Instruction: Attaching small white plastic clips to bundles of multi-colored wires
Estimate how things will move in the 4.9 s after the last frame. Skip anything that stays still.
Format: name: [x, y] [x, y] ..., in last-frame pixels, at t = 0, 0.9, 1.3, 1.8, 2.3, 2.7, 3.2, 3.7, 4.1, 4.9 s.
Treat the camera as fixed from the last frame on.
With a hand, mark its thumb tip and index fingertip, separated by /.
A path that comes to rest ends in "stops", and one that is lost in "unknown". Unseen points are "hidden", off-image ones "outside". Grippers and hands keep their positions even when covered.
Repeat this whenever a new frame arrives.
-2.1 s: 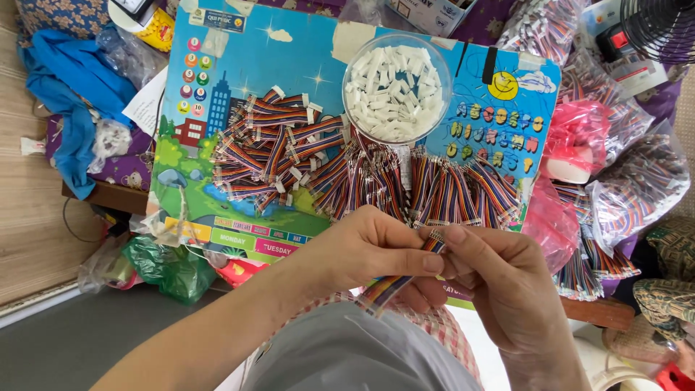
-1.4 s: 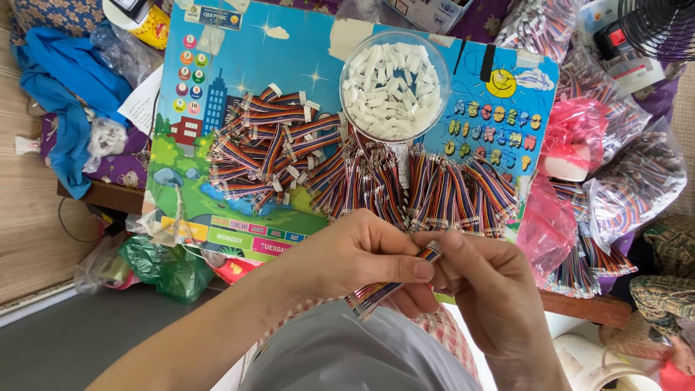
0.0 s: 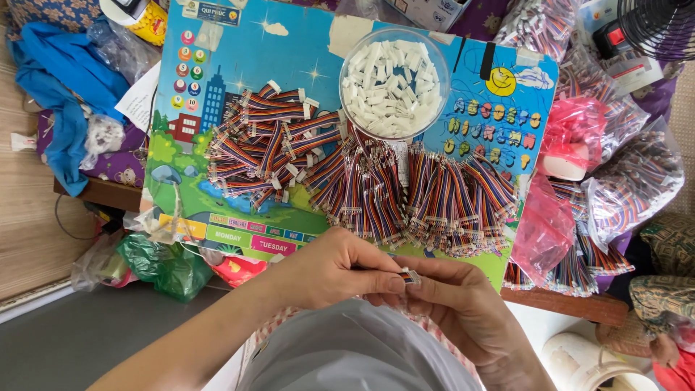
multi-colored ribbon wire: [395, 282] [370, 278] [369, 272] [361, 273] [360, 273] [363, 276] [378, 274] [383, 261] stops
left hand: [402, 286]/[410, 291] [401, 282]/[390, 297] [401, 279]/[386, 292] [400, 281]/[384, 294] [397, 279]/[381, 292] [394, 284]/[383, 296] [398, 282]/[382, 293] [403, 271]/[375, 290] [398, 288]/[369, 287] [388, 267]/[363, 290]
right hand: [412, 285]/[394, 261] [427, 282]/[413, 258] [423, 276]/[407, 250] [422, 280]/[411, 259] [419, 281]/[410, 264] [419, 281]/[410, 260] [420, 283]/[410, 264] [407, 267]/[406, 255] [410, 269]/[409, 258] [400, 272]/[399, 258]

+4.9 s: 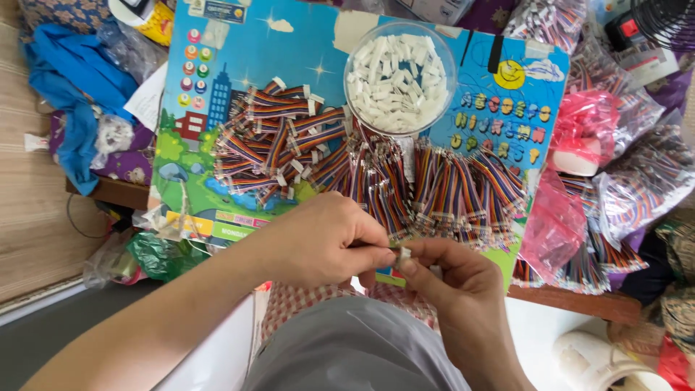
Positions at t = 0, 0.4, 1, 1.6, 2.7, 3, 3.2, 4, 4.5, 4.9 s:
multi-colored ribbon wire: [389, 252] [382, 252] [279, 125] stops
small white plastic clip: [404, 254] [398, 253] [343, 177] [289, 102] stops
multi-colored ribbon wire: hidden hidden [505, 183] [418, 184] [387, 265] [388, 236] [394, 255] [402, 269] [369, 273] [365, 270]
small white plastic clip: hidden hidden hidden hidden hidden [436, 238] [432, 243] [418, 261] [422, 269] [419, 269]
left hand: [390, 258]/[364, 281] [386, 254]/[341, 259] [297, 139]/[296, 103] [433, 222]/[445, 215] [429, 247]/[432, 255] [405, 232]/[409, 249] [408, 257]/[408, 277] [412, 275]/[417, 285] [404, 276]/[393, 293] [402, 277]/[388, 291]
right hand: [402, 264]/[402, 250] [395, 260]/[394, 250] [516, 194]/[527, 187] [432, 231]/[430, 233] [431, 221]/[416, 222] [434, 252]/[426, 196] [427, 256]/[411, 230] [423, 276]/[413, 250] [432, 276]/[420, 254] [428, 277]/[413, 254]

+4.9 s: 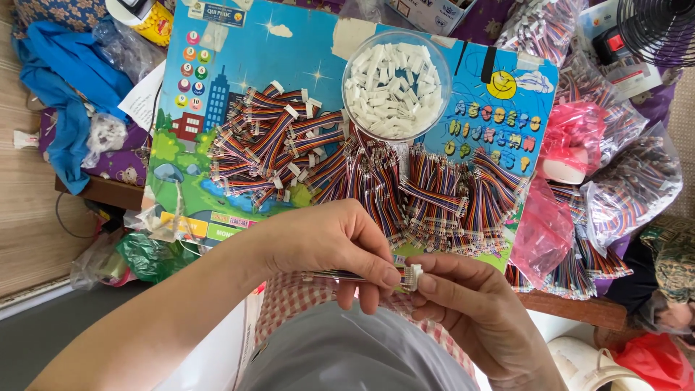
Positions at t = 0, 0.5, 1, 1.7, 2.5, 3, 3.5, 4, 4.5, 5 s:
multi-colored ribbon wire: [364, 276] [362, 276] [380, 273] [395, 262] [384, 260] [392, 250] [400, 253] [400, 252] [398, 252] [392, 250]
small white plastic clip: [416, 276] [415, 278] [411, 275] [408, 262] [394, 262] [411, 250] [412, 251] [412, 251] [411, 251] [403, 247]
left hand: [400, 283]/[386, 296] [399, 284]/[385, 297] [398, 285]/[380, 290] [400, 274]/[385, 288] [383, 262]/[354, 271] [384, 252]/[395, 253] [398, 254]/[397, 249] [401, 252]/[398, 249] [397, 249]/[394, 246] [394, 246]/[395, 239]
right hand: [425, 283]/[410, 260] [422, 285]/[415, 267] [420, 284]/[413, 262] [408, 272]/[407, 257] [392, 270]/[392, 259] [413, 258]/[408, 246] [415, 258]/[408, 244] [415, 258]/[408, 244] [414, 260]/[410, 244] [405, 255]/[400, 243]

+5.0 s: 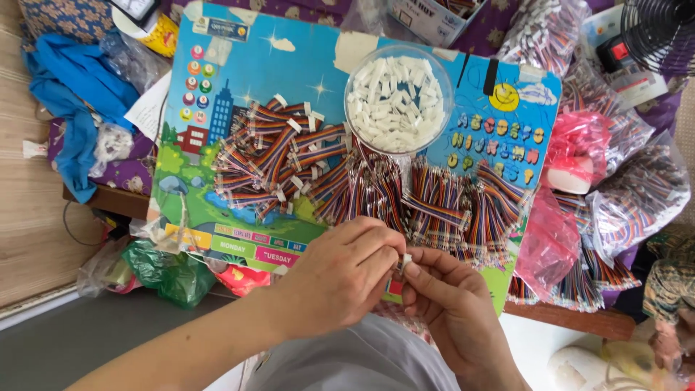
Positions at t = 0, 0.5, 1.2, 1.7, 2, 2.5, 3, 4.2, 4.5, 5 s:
pile of wires with white clips: [273, 156] [271, 146] [255, 109] [261, 118] stops
multi-colored ribbon wire: hidden hidden hidden hidden hidden hidden hidden [443, 224] [436, 219] [401, 262]
left hand: [397, 265]/[398, 257] [309, 159]/[303, 129] [302, 129]/[297, 82] [383, 195]/[361, 158] [387, 197]/[367, 162] [382, 194]/[368, 160] [350, 189]/[345, 161] [447, 210]/[444, 218] [437, 234]/[449, 166] [431, 248]/[448, 254]
right hand: [408, 270]/[403, 258] [381, 224]/[377, 199] [360, 191]/[351, 176] [380, 121]/[400, 100] [383, 115]/[399, 115] [384, 94]/[392, 98] [422, 86]/[417, 84] [468, 255]/[452, 240] [432, 264]/[427, 264] [442, 277]/[424, 258]

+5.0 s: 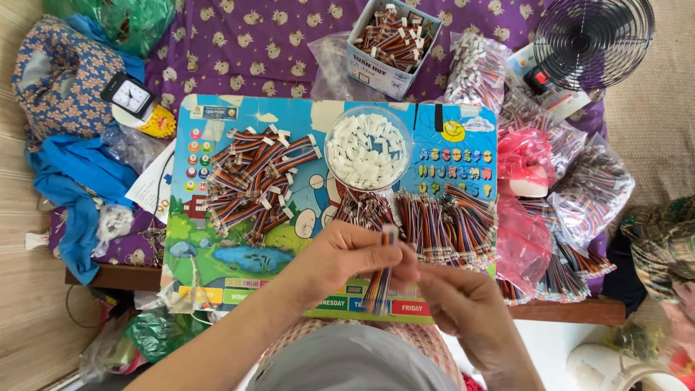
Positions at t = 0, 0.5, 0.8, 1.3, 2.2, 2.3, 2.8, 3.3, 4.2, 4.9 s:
handful of white plastic clips: hidden [434, 294] [424, 295] [409, 315] [434, 307] [434, 307] [438, 300] [429, 304] [432, 274] [432, 281]
multi-colored ribbon wire: [381, 272] [377, 275] [375, 293] [373, 295] [348, 300] [347, 302] [367, 293] [377, 290] [359, 259] [294, 214]
small white plastic clip: hidden hidden [395, 283] [382, 280] [398, 295] [398, 297] [397, 294] [390, 289] [371, 257] [303, 194]
left hand: [400, 256]/[416, 259] [394, 269]/[398, 277] [387, 293]/[392, 303] [381, 298]/[388, 307] [383, 304]/[375, 316] [381, 305]/[375, 318] [383, 299]/[369, 310] [385, 300]/[366, 312] [362, 262]/[358, 279] [357, 225]/[359, 219]
right hand: [419, 281]/[404, 270] [436, 248]/[401, 250] [408, 268]/[399, 255] [390, 290]/[377, 272] [404, 306]/[394, 288] [404, 309]/[393, 289] [397, 303]/[394, 289] [387, 299]/[387, 293] [395, 269]/[391, 265] [492, 216]/[490, 222]

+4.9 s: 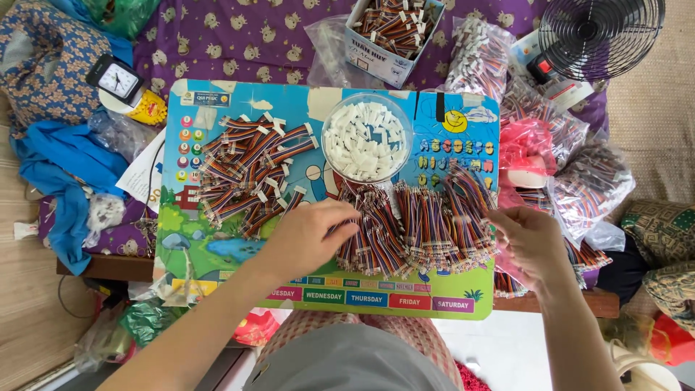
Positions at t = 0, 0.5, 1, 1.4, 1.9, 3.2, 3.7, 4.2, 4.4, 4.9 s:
handful of white plastic clips: [433, 282] [433, 286] [446, 308] [437, 305] [434, 302] [428, 305] [436, 312] [433, 299] stops
multi-colored ribbon wire: [474, 191] [404, 239] [383, 304] [376, 288] [384, 293] [369, 291] [352, 302] [368, 297] [370, 294] [370, 285]
small white plastic clip: hidden hidden hidden hidden [406, 288] [391, 290] [398, 302] [397, 294] [395, 296] [394, 285]
left hand: [356, 224]/[358, 217] [417, 243]/[428, 246] [415, 293]/[410, 310] [409, 284]/[412, 295] [397, 300]/[396, 314] [384, 304]/[387, 317] [383, 308]/[371, 323] [385, 302]/[376, 312] [381, 307]/[370, 313] [382, 291]/[371, 311]
right hand: [494, 213]/[491, 219] [402, 275]/[393, 275] [422, 265]/[399, 274] [421, 265]/[397, 261] [410, 272]/[403, 253] [391, 304]/[385, 294] [403, 311]/[395, 296] [402, 301]/[396, 289] [400, 302]/[397, 296] [394, 294]/[393, 285]

